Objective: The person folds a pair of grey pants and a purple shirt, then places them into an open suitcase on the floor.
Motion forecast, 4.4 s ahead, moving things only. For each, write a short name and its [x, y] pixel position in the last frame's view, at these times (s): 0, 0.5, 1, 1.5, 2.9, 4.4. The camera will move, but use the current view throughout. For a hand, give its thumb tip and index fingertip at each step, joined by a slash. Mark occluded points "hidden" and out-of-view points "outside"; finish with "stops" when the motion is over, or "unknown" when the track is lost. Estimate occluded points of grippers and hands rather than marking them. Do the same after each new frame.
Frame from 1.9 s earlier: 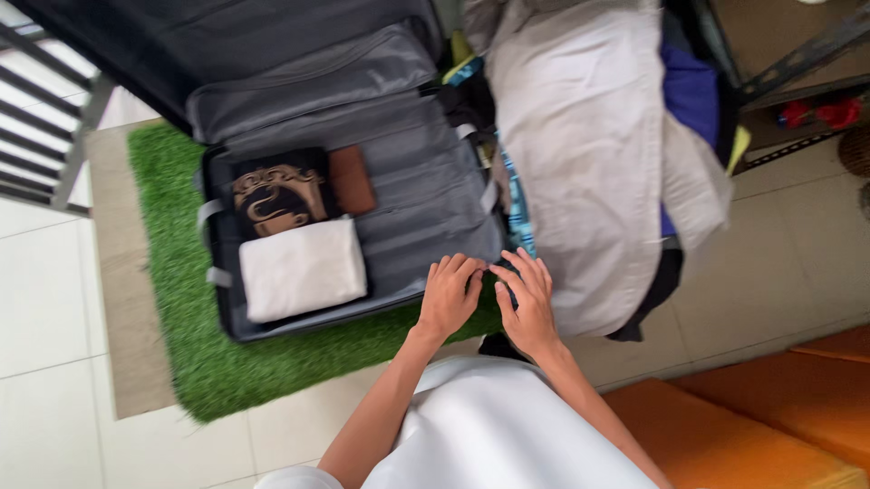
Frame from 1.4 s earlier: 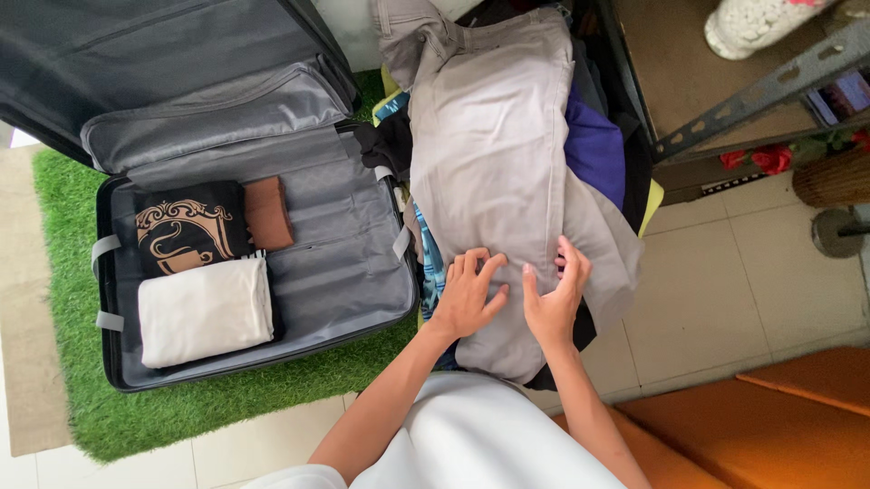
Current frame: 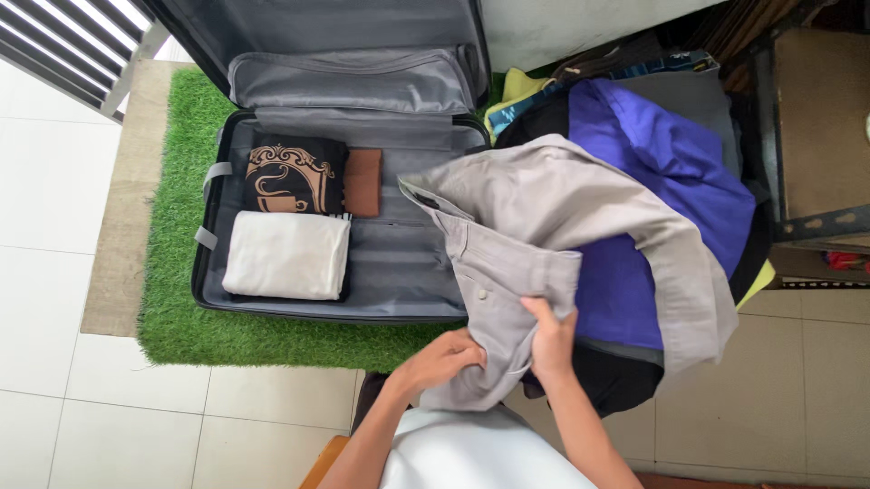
grey pants: [544, 224] [499, 271] [445, 283] [450, 284] [358, 206] [370, 181]
left hand: [476, 359]/[477, 370] [377, 269]/[397, 261] [319, 275]/[349, 287] [265, 249]/[319, 237] [190, 199]/[171, 185] [450, 211]/[472, 214]
right hand: [530, 301]/[538, 279] [386, 354]/[375, 344] [341, 364]/[340, 321] [529, 305]/[531, 307] [389, 238]/[397, 226] [543, 260]/[543, 251]

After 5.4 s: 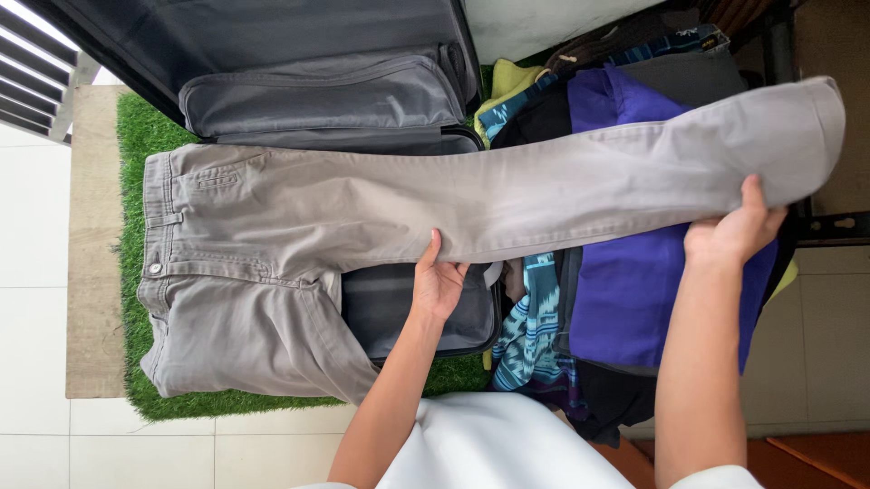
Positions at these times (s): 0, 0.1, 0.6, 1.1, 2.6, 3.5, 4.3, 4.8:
grey pants: [394, 217] [396, 214] [399, 217] [381, 221] [356, 241] [392, 239] [451, 231] [460, 225]
left hand: [434, 230]/[452, 222] [436, 231]/[453, 224] [438, 239]/[458, 232] [438, 302]/[458, 283] [394, 436]/[415, 395] [395, 412]/[437, 383] [452, 362]/[483, 339] [510, 344]/[533, 331]
right hand: [758, 179]/[787, 177] [764, 186]/[776, 178] [774, 173]/[774, 170] [699, 261]/[740, 251] [454, 394]/[461, 370] [526, 406]/[529, 378] [821, 318]/[788, 272] outside/[831, 255]

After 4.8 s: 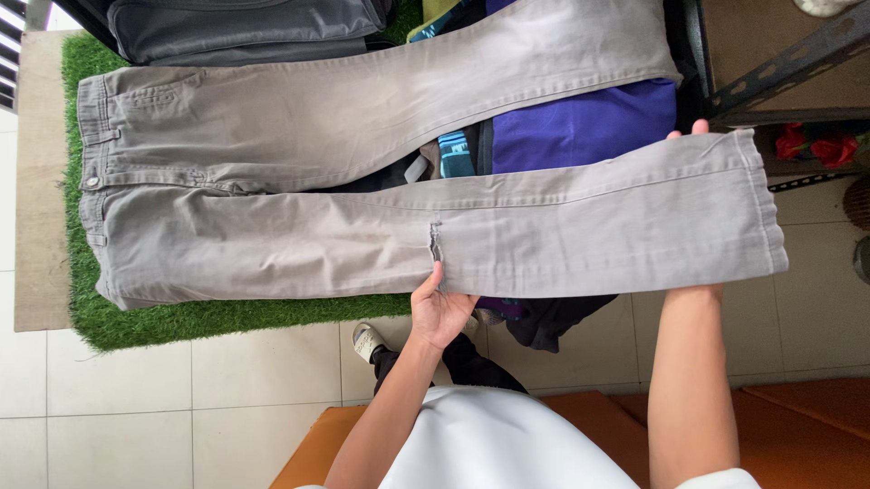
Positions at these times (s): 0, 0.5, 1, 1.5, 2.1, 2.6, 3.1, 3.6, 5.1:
grey pants: [381, 149] [392, 152] [378, 161] [384, 157] [393, 156] [388, 154] [382, 159] [382, 159] [380, 185]
left hand: [436, 262]/[458, 249] [562, 306]/[553, 319] [568, 171]/[568, 162] [582, 145]/[577, 137] [591, 143]/[579, 144] [588, 147]/[574, 142] [535, 219]/[534, 175] [403, 248]/[390, 219] [151, 319]/[178, 310]
right hand: [773, 187]/[720, 136] [752, 217]/[707, 207] [751, 164]/[751, 163] [706, 151]/[696, 156] [718, 142]/[750, 131] [614, 176]/[643, 134] [630, 171]/[668, 134] [546, 201]/[591, 156] [465, 272]/[457, 266]

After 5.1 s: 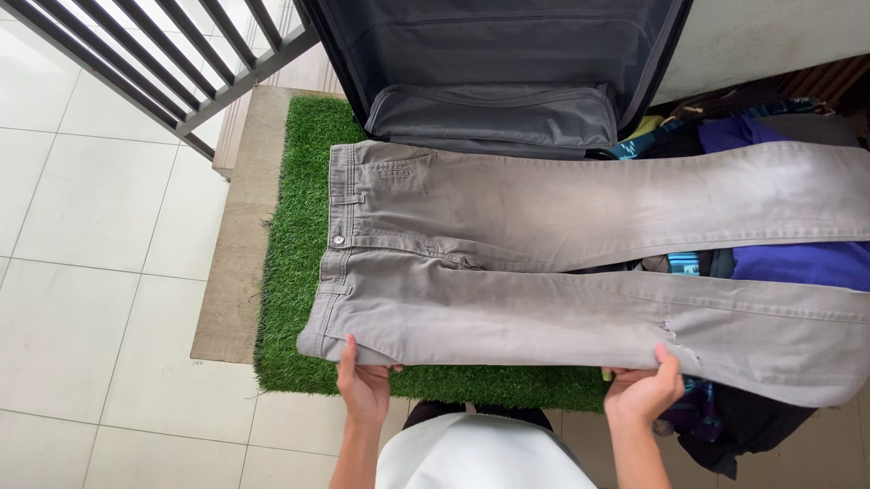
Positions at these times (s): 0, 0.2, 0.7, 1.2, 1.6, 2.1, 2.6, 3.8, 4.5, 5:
grey pants: [578, 251] [577, 243] [575, 213] [560, 206] [547, 208] [542, 212] [552, 209] [590, 196] [595, 194] [619, 205]
left hand: [347, 338]/[370, 333] [333, 320]/[344, 310] [336, 165]/[350, 173] [366, 168]/[358, 157] [351, 190]/[332, 199] [319, 179]/[320, 194] [349, 182]/[335, 185] [652, 242]/[648, 232] [689, 201]/[691, 191] [713, 208]/[728, 189]
right hand: [664, 349]/[646, 340] [693, 320]/[670, 313] [668, 180]/[659, 195] [575, 193]/[582, 181] [465, 271]/[466, 249] [483, 271]/[466, 251] [477, 280]/[476, 263] [732, 313]/[752, 279] [821, 289]/[826, 281] outside

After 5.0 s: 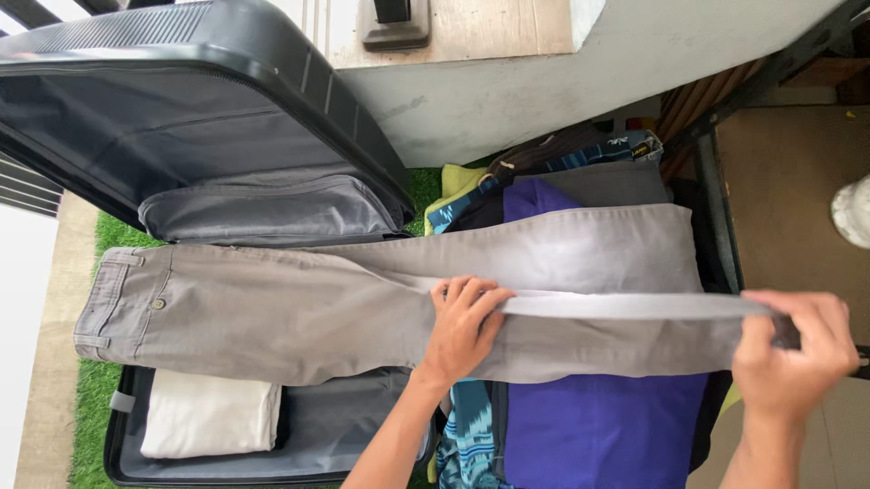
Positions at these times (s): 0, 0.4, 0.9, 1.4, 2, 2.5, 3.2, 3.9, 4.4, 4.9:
grey pants: [415, 306] [400, 294] [407, 291] [402, 292] [385, 278] [391, 291] [357, 303] [337, 294] [315, 302] [328, 302]
left hand: [502, 313]/[512, 292] [506, 247]/[501, 241] [508, 222]/[505, 201] [521, 208]/[518, 206] [493, 273]/[492, 255] [303, 292]/[292, 273] [168, 265]/[139, 248] [144, 266]/[157, 275] [140, 271]/[160, 282] [149, 270]/[166, 285]
right hand: [767, 333]/[752, 304] [689, 235]/[696, 228] [698, 194]/[711, 178] [673, 221]/[683, 205] [599, 254]/[619, 214] [421, 336]/[427, 295] [255, 320]/[261, 283] [188, 327]/[187, 285] [155, 333]/[167, 290] [270, 315]/[293, 277]

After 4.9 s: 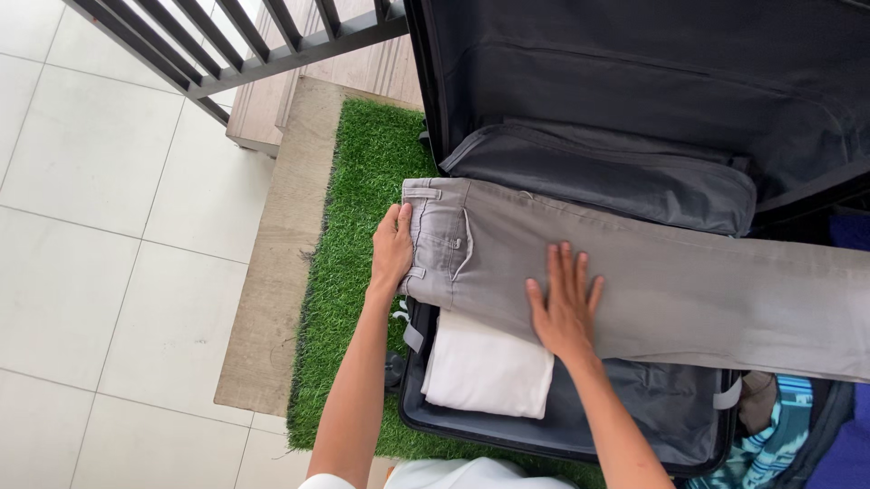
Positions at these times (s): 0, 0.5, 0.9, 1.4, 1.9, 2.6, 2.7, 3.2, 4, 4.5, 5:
grey pants: [646, 292] [641, 287] [638, 288] [652, 288] [681, 295] [680, 300] [680, 300] [669, 294] [667, 297] [690, 304] [738, 302]
left hand: [406, 204]/[406, 223] [403, 205]/[395, 213] [406, 208]/[397, 211] [422, 203]/[425, 216] [535, 223]/[518, 216] [538, 293]/[542, 278] [531, 288]/[528, 258] [527, 292]/[514, 246] [513, 279]/[486, 243] [553, 284]/[535, 252] [680, 365]/[677, 341]
right hand: [530, 282]/[553, 248] [479, 279]/[491, 241] [457, 274]/[463, 238] [450, 282]/[462, 234] [488, 274]/[493, 235] [547, 245]/[545, 245] [552, 246]/[549, 240] [496, 280]/[503, 237] [525, 248]/[542, 210] [574, 267]/[577, 242] [684, 279]/[637, 273]

